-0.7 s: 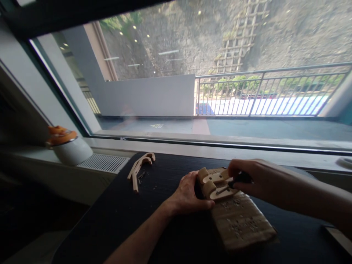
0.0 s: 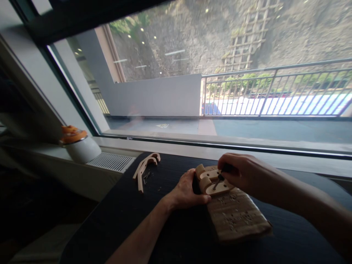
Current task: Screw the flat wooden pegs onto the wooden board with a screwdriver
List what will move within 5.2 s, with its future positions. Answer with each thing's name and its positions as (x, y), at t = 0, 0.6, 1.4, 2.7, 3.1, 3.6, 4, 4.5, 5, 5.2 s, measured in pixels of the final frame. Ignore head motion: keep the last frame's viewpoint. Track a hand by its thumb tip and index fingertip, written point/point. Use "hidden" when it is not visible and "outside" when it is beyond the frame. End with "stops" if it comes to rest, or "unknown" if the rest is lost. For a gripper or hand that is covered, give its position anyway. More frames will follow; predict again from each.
black-handled screwdriver: (221, 178) (216, 170) (218, 172) stops
left hand: (211, 200)/(202, 173) (211, 201)/(203, 172) (211, 201)/(203, 172) (222, 179)/(218, 180) (223, 180)/(217, 183) (223, 180)/(216, 183) (223, 185)/(221, 182) (211, 197)/(219, 178) (219, 195)/(221, 176) (219, 190)/(218, 181)
right hand: (226, 172)/(221, 173) (215, 167)/(206, 156) (216, 166)/(209, 158) (219, 161)/(210, 160) (222, 162)/(212, 162) (222, 162)/(213, 160) (222, 163)/(219, 162) (220, 165)/(214, 159) stops

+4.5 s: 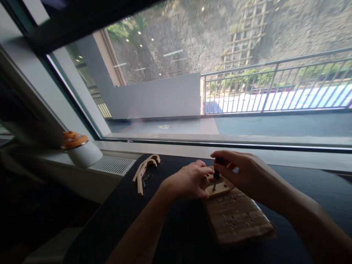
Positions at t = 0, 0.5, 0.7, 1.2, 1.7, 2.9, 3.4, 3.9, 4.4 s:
left hand: (210, 198)/(218, 178) (217, 197)/(219, 176) (217, 191)/(217, 181) (217, 190)/(216, 185) (217, 190)/(216, 185) (217, 190)/(215, 185) (217, 190)/(216, 186) (220, 182)/(216, 184) (220, 182)/(214, 184)

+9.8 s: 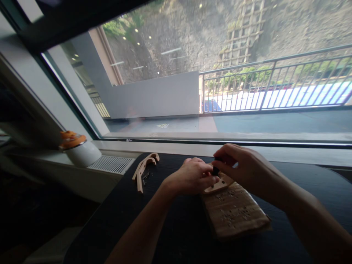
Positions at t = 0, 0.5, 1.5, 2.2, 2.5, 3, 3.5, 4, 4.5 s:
right hand: (215, 162)/(216, 162) (217, 161)/(208, 160) (216, 164)/(207, 160) (217, 164)/(208, 161) (215, 164)/(212, 162) (218, 163)/(210, 161) (213, 164)/(212, 161) (216, 164)/(210, 161) (215, 166)/(206, 161)

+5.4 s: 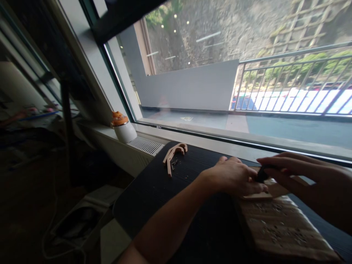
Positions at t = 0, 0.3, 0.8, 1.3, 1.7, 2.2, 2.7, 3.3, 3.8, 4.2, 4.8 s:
right hand: (271, 170)/(259, 168) (263, 168)/(261, 167) (270, 169)/(258, 166) (267, 171)/(257, 163) (267, 169)/(260, 165) (270, 170)/(256, 165) (264, 169)/(262, 166) (268, 169)/(271, 170) (276, 169)/(261, 165) (269, 169)/(274, 172) (269, 172)/(256, 165)

